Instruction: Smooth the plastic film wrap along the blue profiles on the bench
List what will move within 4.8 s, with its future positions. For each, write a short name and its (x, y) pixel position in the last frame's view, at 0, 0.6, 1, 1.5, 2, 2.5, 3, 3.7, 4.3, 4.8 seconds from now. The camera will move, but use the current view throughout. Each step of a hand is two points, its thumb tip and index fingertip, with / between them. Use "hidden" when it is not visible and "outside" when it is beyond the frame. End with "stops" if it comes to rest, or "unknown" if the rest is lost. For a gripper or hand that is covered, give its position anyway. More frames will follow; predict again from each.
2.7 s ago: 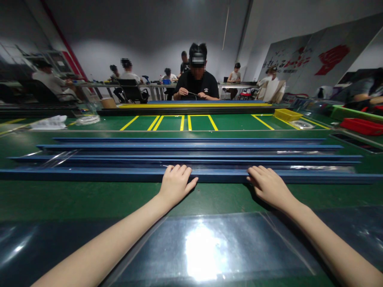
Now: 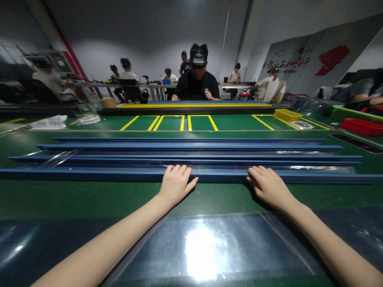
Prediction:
right hand: (248, 177)/(250, 180) (248, 178)/(250, 180) (248, 178)/(250, 181) (249, 178)/(250, 180) (249, 178)/(249, 180) (246, 177)/(245, 177) (219, 177)/(221, 176) (215, 177)/(214, 174) stops

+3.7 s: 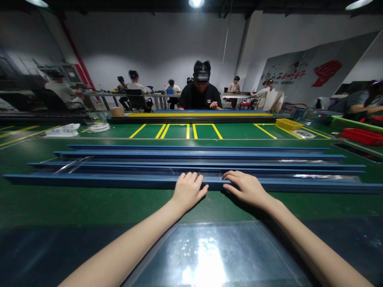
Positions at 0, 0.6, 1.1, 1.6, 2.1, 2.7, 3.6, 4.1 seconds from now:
long blue channel profile with plastic film: (194, 182) (196, 182) (195, 182) (195, 183) (198, 183) (215, 183) stops
right hand: (225, 185)/(223, 182) (225, 186)/(222, 181) (225, 186)/(223, 181) (225, 185)/(226, 181) (236, 185)/(240, 185) (255, 185)/(259, 184) (240, 189)/(236, 180) (240, 187)/(236, 179)

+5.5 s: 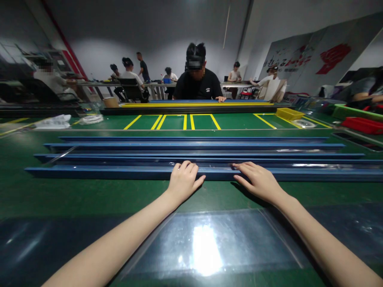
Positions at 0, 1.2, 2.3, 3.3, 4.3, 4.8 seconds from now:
long blue channel profile with plastic film: (211, 174) (210, 173) (211, 173) (215, 173) (231, 174) (231, 173)
right hand: (236, 177)/(232, 167) (236, 175)/(235, 171) (233, 175)/(235, 174) (240, 173)/(246, 177) (244, 176)/(249, 175) (240, 177)/(240, 172)

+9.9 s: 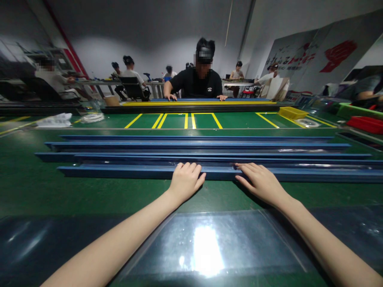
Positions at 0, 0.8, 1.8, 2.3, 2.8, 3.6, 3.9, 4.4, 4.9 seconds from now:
right hand: (237, 177)/(235, 170) (237, 177)/(236, 170) (237, 177)/(236, 170) (237, 177)/(235, 169) (237, 177)/(235, 169) (237, 177)/(235, 169) (237, 177)/(235, 169) (237, 177)/(235, 170) (239, 174)/(242, 176)

